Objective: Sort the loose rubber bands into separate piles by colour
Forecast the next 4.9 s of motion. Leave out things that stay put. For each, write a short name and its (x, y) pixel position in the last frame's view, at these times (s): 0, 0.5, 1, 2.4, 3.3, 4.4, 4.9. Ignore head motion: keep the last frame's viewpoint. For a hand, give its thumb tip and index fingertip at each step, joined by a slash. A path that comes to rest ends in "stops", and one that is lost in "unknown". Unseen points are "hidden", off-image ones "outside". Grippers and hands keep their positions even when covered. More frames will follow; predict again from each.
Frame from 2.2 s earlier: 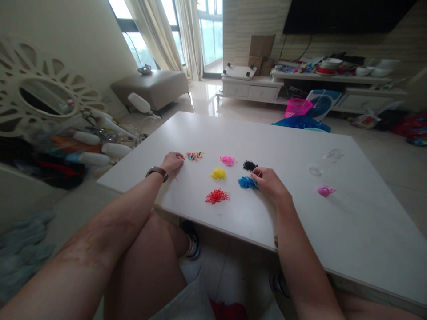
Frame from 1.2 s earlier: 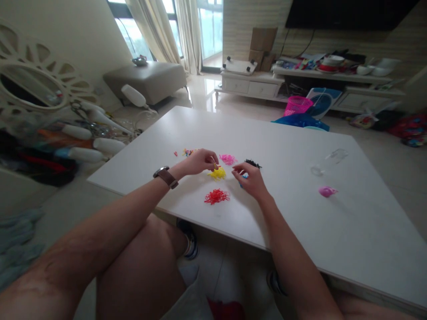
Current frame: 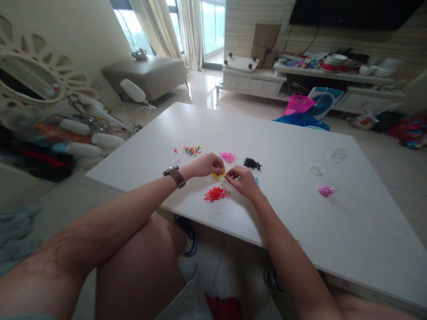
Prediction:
left hand: (220, 172)/(223, 174) (224, 173)/(224, 176) (224, 170)/(225, 171) (191, 151)/(192, 150) (196, 157)/(198, 155) (197, 161)/(199, 159) (202, 160)/(204, 159)
right hand: (225, 177)/(226, 179) (226, 173)/(226, 174) (231, 169)/(232, 172) (235, 158)/(232, 159) (239, 168)/(234, 166) (236, 171)/(232, 171) (235, 172)/(230, 172)

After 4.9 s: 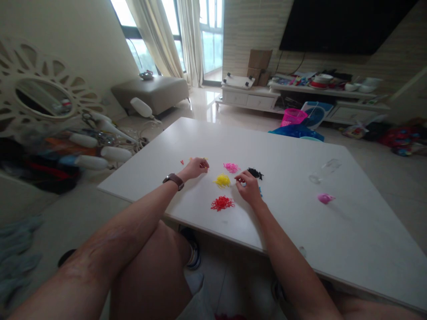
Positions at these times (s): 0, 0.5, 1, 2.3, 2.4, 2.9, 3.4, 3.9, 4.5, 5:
small bunch of mixed-colour rubber bands: (207, 168) (228, 178) (229, 177) (229, 176) (229, 176) (228, 176) (221, 172) (226, 174) (222, 172) (225, 177)
left hand: (207, 171)/(208, 170) (226, 181)/(229, 178) (224, 180)/(227, 180) (225, 179)/(227, 179) (225, 179)/(227, 179) (224, 177)/(226, 178) (220, 173)/(221, 173) (224, 176)/(225, 176) (221, 176)/(224, 173) (225, 180)/(226, 177)
right hand: (238, 181)/(234, 181) (229, 182)/(225, 178) (233, 178)/(231, 179) (232, 180)/(230, 180) (232, 180)/(230, 180) (232, 178)/(230, 180) (233, 180)/(230, 181) (230, 178)/(229, 176) (232, 180)/(228, 180) (227, 180)/(224, 178)

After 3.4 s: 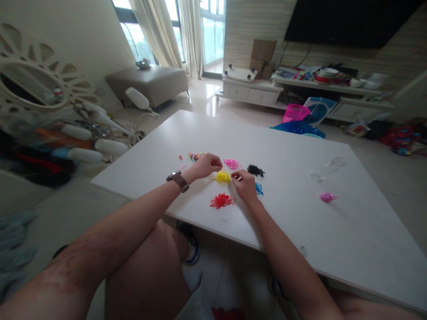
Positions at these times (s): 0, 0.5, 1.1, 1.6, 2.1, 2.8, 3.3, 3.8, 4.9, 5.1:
left hand: (220, 169)/(221, 170) (224, 173)/(225, 173) (221, 173)/(224, 170) (225, 177)/(226, 173) (219, 168)/(220, 167) (220, 162)/(225, 162) (224, 162)/(228, 159) (186, 162)/(186, 158) (182, 167)/(186, 162) (183, 167)/(185, 164)
right hand: (233, 177)/(230, 177) (230, 174)/(228, 173) (231, 176)/(228, 177) (227, 177)/(224, 175) (225, 188)/(226, 187) (223, 190)/(226, 188) stops

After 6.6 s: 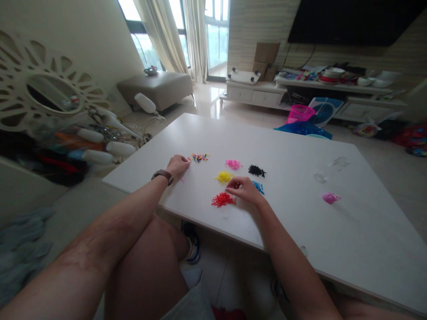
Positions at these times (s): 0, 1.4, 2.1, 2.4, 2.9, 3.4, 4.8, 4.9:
small bunch of red and pink rubber bands: (189, 161) (225, 168) (231, 172) (230, 174) (224, 173) (228, 174) hidden hidden
left hand: (188, 165)/(188, 165) (226, 172)/(224, 169) (229, 177)/(231, 174) (226, 176)/(229, 172) (223, 176)/(225, 173) (226, 176)/(229, 172) (196, 165)/(198, 160) (197, 165)/(198, 161)
right hand: (227, 190)/(228, 190) (232, 176)/(232, 173) (233, 176)/(231, 177) (237, 174)/(236, 175) (237, 173)/(236, 165) (231, 178)/(229, 177) (232, 189)/(230, 190) (232, 189)/(230, 190)

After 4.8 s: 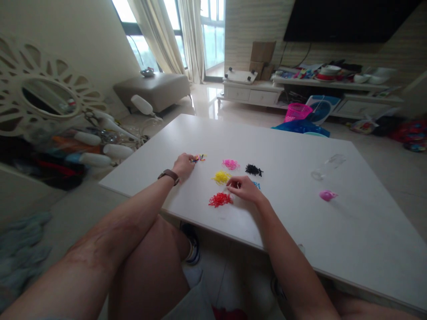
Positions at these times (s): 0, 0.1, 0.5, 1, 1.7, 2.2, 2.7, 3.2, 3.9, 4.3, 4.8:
small tangle of multicoloured rubber bands: (194, 160) (194, 160) (193, 161) (194, 161) (196, 162) (219, 168) (231, 170) (229, 170) (233, 170) (228, 164) (225, 161)
left hand: (194, 165)/(196, 161) (194, 165)/(195, 161) (195, 164)/(193, 162) (196, 162)/(194, 162) (197, 160)/(197, 159) (218, 167)/(220, 168) (229, 172)/(231, 173) (224, 170)/(230, 173) (237, 171)/(233, 173) (232, 164)/(230, 165) (227, 160)/(227, 160)
right hand: (230, 189)/(227, 189) (230, 189)/(227, 190) (229, 189)/(227, 190) (229, 190)/(227, 191) (229, 190)/(227, 192) (232, 177)/(231, 176) (232, 173)/(233, 174) (235, 172)/(235, 173) (234, 172)/(234, 173) (238, 169)/(240, 167) (239, 170)/(239, 169)

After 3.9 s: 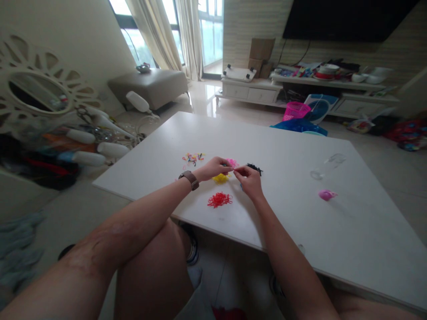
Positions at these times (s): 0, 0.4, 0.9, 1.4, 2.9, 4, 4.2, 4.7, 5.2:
small tangle of multicoloured rubber bands: (233, 170) (227, 163) (224, 160) (235, 168) (232, 172) (231, 173) (231, 173) (218, 169) hidden
left hand: (237, 171)/(232, 173) (231, 164)/(230, 164) (226, 159)/(226, 159) (235, 169)/(237, 168) (234, 173)/(232, 174) (233, 173)/(232, 176) (234, 174)/(232, 176) (219, 170)/(218, 171) (227, 160)/(227, 168)
right hand: (234, 172)/(234, 173) (238, 169)/(239, 166) (238, 169)/(239, 168) (239, 169)/(239, 170) (234, 174)/(233, 176) stops

